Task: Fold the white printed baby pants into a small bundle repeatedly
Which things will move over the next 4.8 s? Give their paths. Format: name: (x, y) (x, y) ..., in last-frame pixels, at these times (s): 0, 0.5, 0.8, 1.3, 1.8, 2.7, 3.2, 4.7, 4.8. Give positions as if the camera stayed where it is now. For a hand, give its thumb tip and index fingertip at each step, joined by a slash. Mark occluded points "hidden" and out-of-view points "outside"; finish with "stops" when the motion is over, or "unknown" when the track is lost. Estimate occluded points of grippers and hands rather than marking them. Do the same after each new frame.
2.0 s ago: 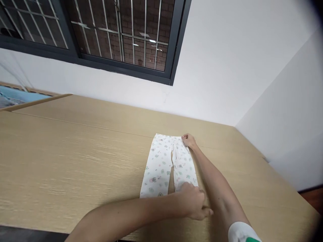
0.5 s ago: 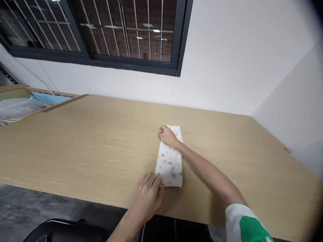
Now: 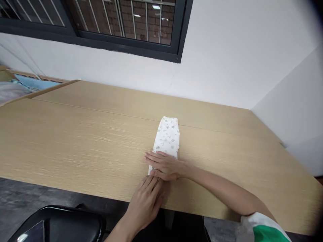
white printed baby pants: (166, 146) (166, 146) (166, 146) (166, 146) (166, 146) (168, 148) (173, 139) (168, 137) (168, 137)
left hand: (160, 192)/(166, 180) (161, 192)/(166, 177) (160, 193)/(167, 177) (160, 191)/(167, 177) (157, 186)/(165, 178) (157, 179)/(160, 179) (163, 145)/(163, 144) (167, 153)/(169, 147) (164, 151)/(166, 148)
right hand: (150, 174)/(143, 159) (157, 139)/(154, 131) (160, 129)/(158, 123) (163, 123)/(162, 117) (164, 122)/(163, 115) (169, 183)/(164, 183) (177, 125)/(173, 126) (168, 130)/(167, 121) (169, 130)/(167, 122)

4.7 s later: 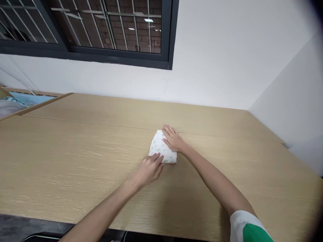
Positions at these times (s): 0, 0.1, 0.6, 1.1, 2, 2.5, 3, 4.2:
white printed baby pants: (163, 148) (163, 148) (164, 143) (163, 138) (165, 139) (164, 138) (163, 145) (163, 145)
left hand: (162, 165)/(164, 159) (159, 164)/(161, 160) (156, 149)/(154, 153) (157, 140)/(154, 134) (165, 148)/(159, 135) (160, 144)/(160, 134) (160, 147)/(157, 145) (152, 142)/(149, 145)
right hand: (163, 139)/(161, 130) (164, 139)/(162, 131) (168, 160)/(169, 155) (169, 139)/(169, 138) (165, 150)/(165, 133) (171, 140)/(165, 134) (166, 133)/(170, 126) (172, 135)/(170, 129)

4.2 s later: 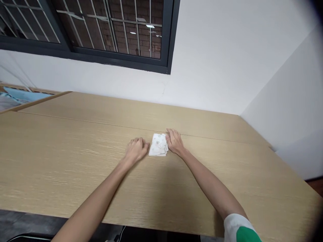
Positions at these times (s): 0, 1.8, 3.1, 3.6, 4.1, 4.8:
white printed baby pants: (158, 145) hidden outside (241, 236) (207, 206) (165, 168)
left hand: (148, 142)/(145, 144) (185, 189)/(189, 192) outside unknown

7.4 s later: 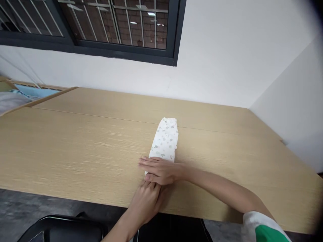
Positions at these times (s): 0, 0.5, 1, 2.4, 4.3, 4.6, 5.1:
white printed baby pants: (164, 147) (164, 147) (164, 147) (171, 146) (168, 133) stops
left hand: (164, 189)/(165, 183) (163, 190)/(167, 173) (162, 190)/(167, 174) (160, 174)/(166, 167) (161, 143)/(162, 144) (159, 135)/(159, 134) (165, 144)/(164, 137)
right hand: (146, 179)/(135, 166) (156, 144)/(152, 136) (161, 127)/(161, 120) (176, 169)/(173, 170) (168, 147)/(170, 139) (170, 140)/(170, 141) (173, 129)/(172, 127)

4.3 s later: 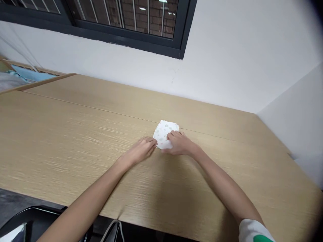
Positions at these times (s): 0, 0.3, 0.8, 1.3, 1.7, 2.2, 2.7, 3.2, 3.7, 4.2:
white printed baby pants: (166, 134) (164, 138) (165, 135) (164, 136) (164, 134) (166, 139) (163, 141) stops
left hand: (156, 146)/(157, 147) (154, 137)/(155, 135) (160, 147)/(161, 138) (164, 147)/(162, 132) (160, 142)/(161, 130) (160, 144)/(158, 136) (168, 163)/(172, 153) (169, 167)/(173, 151) (163, 152)/(167, 143) (160, 146)/(154, 145)
right hand: (163, 150)/(167, 141) (166, 144)/(166, 145) (171, 131)/(171, 128) (163, 147)/(164, 131) (172, 141)/(166, 132) (168, 129)/(172, 121) (170, 127)/(168, 121) (163, 143)/(156, 136) (169, 136)/(167, 126) (167, 138)/(168, 131)

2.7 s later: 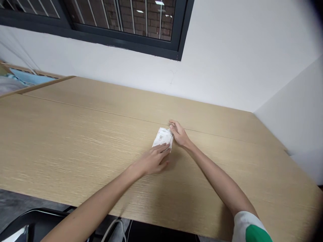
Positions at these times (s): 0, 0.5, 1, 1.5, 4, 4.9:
white printed baby pants: (163, 140) (163, 140) (163, 140) (163, 140) outside (169, 163)
left hand: (168, 161)/(173, 151) (170, 165)/(173, 150) (163, 151)/(167, 142) (160, 145)/(154, 144) (200, 187)/(193, 201) (158, 131)/(161, 127)
right hand: (170, 127)/(168, 121) (163, 142)/(156, 136) (169, 136)/(167, 126) (167, 137)/(168, 130) outside/(313, 210) (188, 128)/(186, 127)

